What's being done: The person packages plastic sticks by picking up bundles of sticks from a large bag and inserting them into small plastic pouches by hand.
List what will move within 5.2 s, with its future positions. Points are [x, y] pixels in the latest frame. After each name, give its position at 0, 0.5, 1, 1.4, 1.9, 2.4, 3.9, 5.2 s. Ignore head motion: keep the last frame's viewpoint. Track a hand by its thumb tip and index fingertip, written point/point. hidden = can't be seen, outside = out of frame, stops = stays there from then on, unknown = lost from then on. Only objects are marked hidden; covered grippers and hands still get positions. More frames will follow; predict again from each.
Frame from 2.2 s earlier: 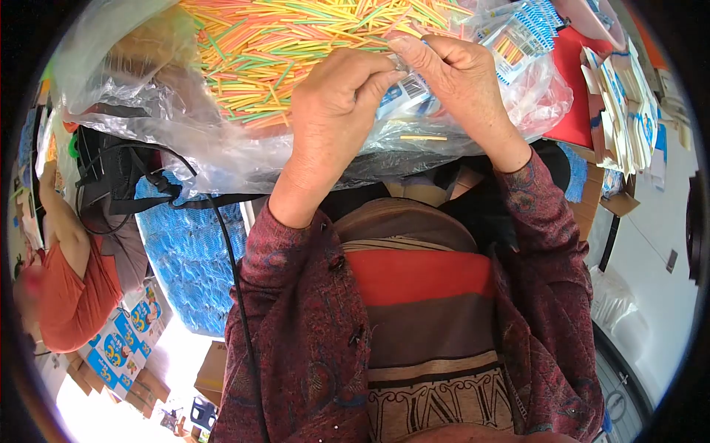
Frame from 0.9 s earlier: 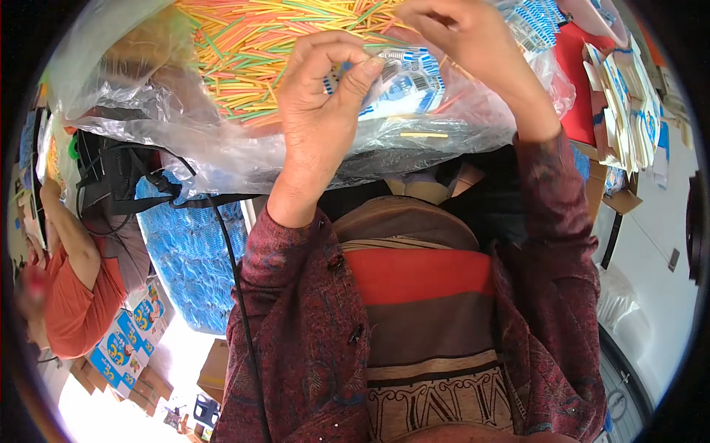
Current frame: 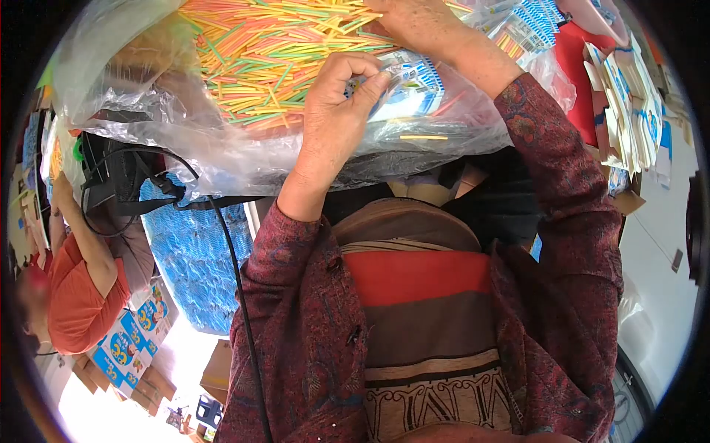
blue and white plastic pouch: [384, 75] [385, 69] [342, 45] [393, 18] [390, 16] [398, 17] [463, 47] [462, 85]
bundle of colored plastic sticks: hidden outside [429, 3] [417, 21] [450, 10] [459, 7] [497, 28] [515, 78]
left hand: [386, 82]/[374, 80] [383, 77]/[374, 76] [335, 40]/[342, 36] [379, 4]/outside [392, 5]/outside [387, 7]/outside [466, 47]/[460, 39] [458, 88]/[455, 92]
right hand: [368, 26]/[368, 5] outside outside/[412, 7] [397, 40]/[391, 33] outside outside [531, 11]/[507, 8] [491, 91]/[482, 71]

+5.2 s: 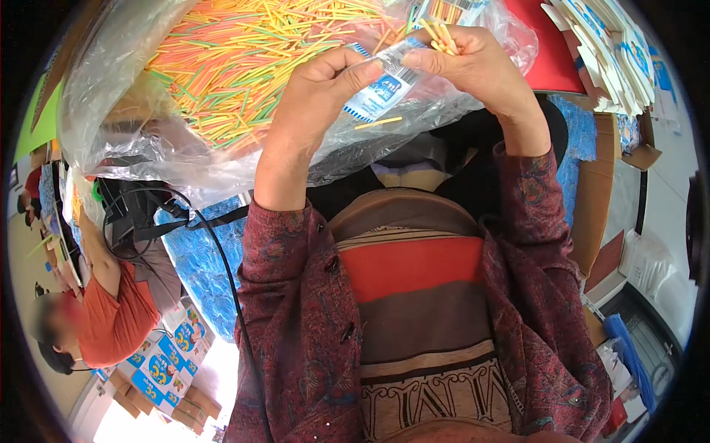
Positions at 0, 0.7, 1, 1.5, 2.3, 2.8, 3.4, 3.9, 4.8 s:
blue and white plastic pouch: [383, 62] [378, 66] [374, 65] [365, 70] [387, 73] [397, 79] [397, 86] [377, 57] [372, 48]
bundle of colored plastic sticks: [439, 37] [457, 28] [450, 33] [431, 47] [480, 38] [454, 40] [441, 37] [383, 14] [378, 62]
left hand: [373, 66]/[377, 70] [372, 66]/[368, 59] [362, 63]/[357, 59] [360, 70]/[356, 65] [372, 78]/[362, 70] [385, 84]/[375, 75] [386, 81]/[377, 73] [365, 48]/[355, 43] [374, 48]/[373, 35]
right hand: [414, 57]/[407, 42] [413, 34]/[412, 40] [419, 49]/[413, 45] [399, 66]/[386, 58] outside/[476, 8] outside/[431, 5] [437, 18]/[391, 31] outside/[363, 2] [386, 23]/outside

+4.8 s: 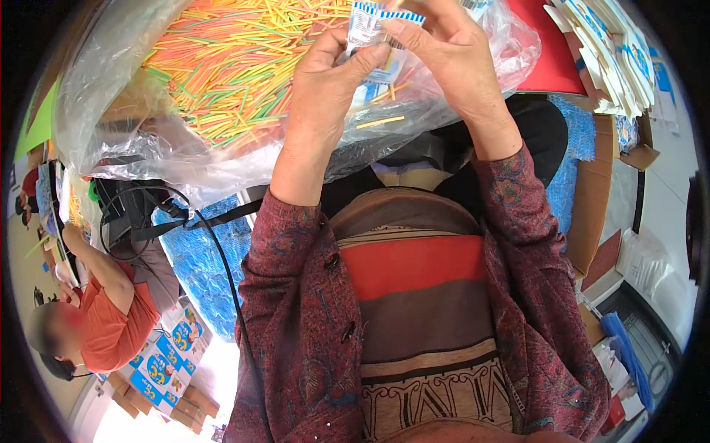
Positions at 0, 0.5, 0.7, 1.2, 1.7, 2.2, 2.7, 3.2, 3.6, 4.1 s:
blue and white plastic pouch: [378, 47] [376, 63] [377, 62] [443, 18] [446, 12] outside stops
blue and white plastic pouch: [373, 94] [373, 94] [373, 94] [373, 94] [349, 78] [342, 53] [349, 69] [335, 71] [339, 64] [340, 65]
bundle of colored plastic sticks: [384, 61] [373, 69] [371, 73] [437, 18] [444, 13] stops
left hand: [378, 46]/[377, 33] [354, 41]/[365, 37] [356, 41]/[362, 38] [340, 58]/[334, 45] [341, 70]/[331, 58] [333, 59]/[327, 45] [341, 81]/[328, 54] [336, 73]/[329, 67] [347, 78]/[338, 77] [347, 79]/[337, 77]
right hand: [393, 21]/outside [378, 45]/[369, 6] [376, 51]/[374, 8] [450, 14]/outside [458, 5]/outside [369, 48]/[369, 44] [373, 77]/[370, 70] [385, 40]/[379, 22] [380, 35]/[374, 25] [354, 2]/outside

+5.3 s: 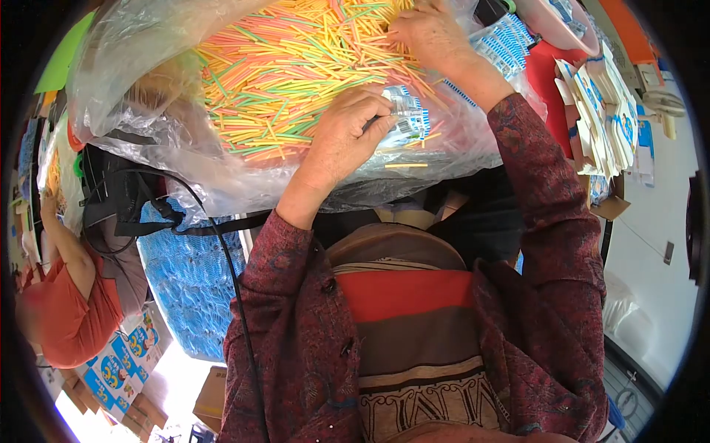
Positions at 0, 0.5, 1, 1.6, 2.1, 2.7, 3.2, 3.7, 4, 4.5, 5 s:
blue and white plastic pouch: [396, 109] [399, 113] [399, 121] [400, 109] [385, 88] [373, 46] [390, 53] [409, 86] [417, 97] stops
bundle of colored plastic sticks: hidden hidden [385, 43] [409, 31] [437, 34] [425, 34] [417, 42] [498, 62] [495, 67] [516, 77] [491, 66]
left hand: [394, 121]/[384, 118] [394, 121]/[384, 117] [393, 123]/[383, 119] [393, 123]/[385, 119] [370, 102]/[370, 100] [367, 44]/[389, 30] [366, 62]/[368, 54] [394, 87]/[394, 82] [401, 92]/[403, 87] [403, 92]/[400, 90] [395, 84]/[389, 85]
right hand: [398, 39]/[394, 30] [379, 61]/[388, 54] [376, 62]/[384, 47] [397, 27]/[396, 20] [440, 17]/[426, 13] [409, 34]/[402, 25] [404, 39]/[404, 34] [540, 43]/[508, 28] [531, 46]/[497, 30] [515, 69]/[494, 60] [473, 67]/[462, 64]

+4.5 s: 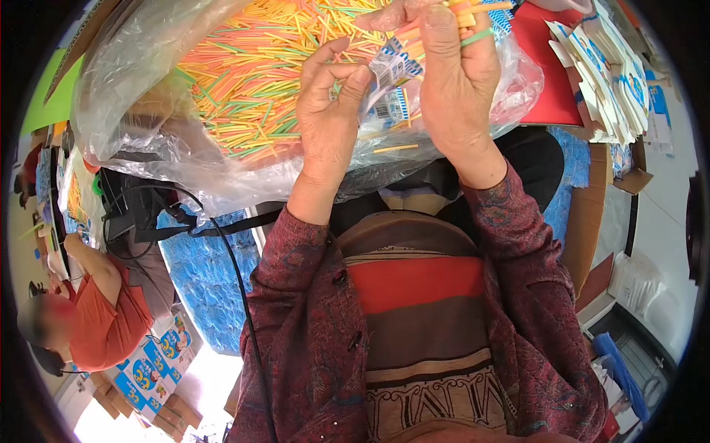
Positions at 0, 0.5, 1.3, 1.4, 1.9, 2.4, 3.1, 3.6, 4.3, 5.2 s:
blue and white plastic pouch: [384, 73] [379, 73] [382, 69] [385, 67] [390, 71] [394, 73] [391, 72] [391, 75] [389, 70] [388, 59]
bundle of colored plastic sticks: [444, 27] [438, 27] [466, 30] [456, 31] [443, 31] [443, 37] [444, 45] [437, 40] [434, 39] [384, 66]
left hand: [368, 75]/[366, 74] [357, 68]/[351, 71] [355, 67]/[355, 68] [360, 66]/[362, 68] [368, 71]/[370, 70] [373, 73]/[375, 72] [365, 68]/[371, 68] [369, 73]/[369, 73] [365, 70]/[367, 69] [357, 51]/[357, 51]
right hand: [436, 17]/[417, 17] [415, 32]/[410, 33] [495, 1]/outside [494, 5]/outside outside [446, 11]/[412, 14] [475, 61]/[441, 42] [462, 16]/[419, 24] [451, 18]/[416, 20] [387, 44]/[386, 10]

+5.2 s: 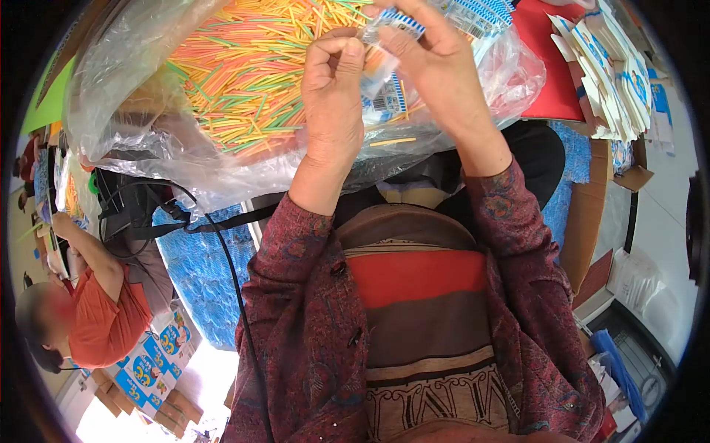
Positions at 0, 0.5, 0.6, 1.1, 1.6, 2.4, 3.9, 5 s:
blue and white plastic pouch: [384, 50] [402, 62] [425, 54] [457, 40] [465, 35] stops
blue and white plastic pouch: [384, 103] [384, 103] [384, 103] [381, 94] [366, 61] [336, 85] [211, 115] [217, 113]
bundle of colored plastic sticks: [379, 58] [399, 70] [423, 63] [454, 45] [463, 44] stops
left hand: [351, 42]/[351, 42] [395, 63]/[388, 49] [384, 72]/[376, 55] [376, 90]/[369, 79] [374, 70]/[370, 56] [336, 80]/[339, 81] [211, 120]/[220, 113] [217, 112]/[223, 106]
right hand: [382, 34]/outside [403, 53]/[401, 16] [432, 45]/[435, 13] [469, 36]/[484, 13] [389, 66]/[385, 61] [367, 71]/[362, 66] [291, 92]/[294, 80] [291, 80]/[288, 69]

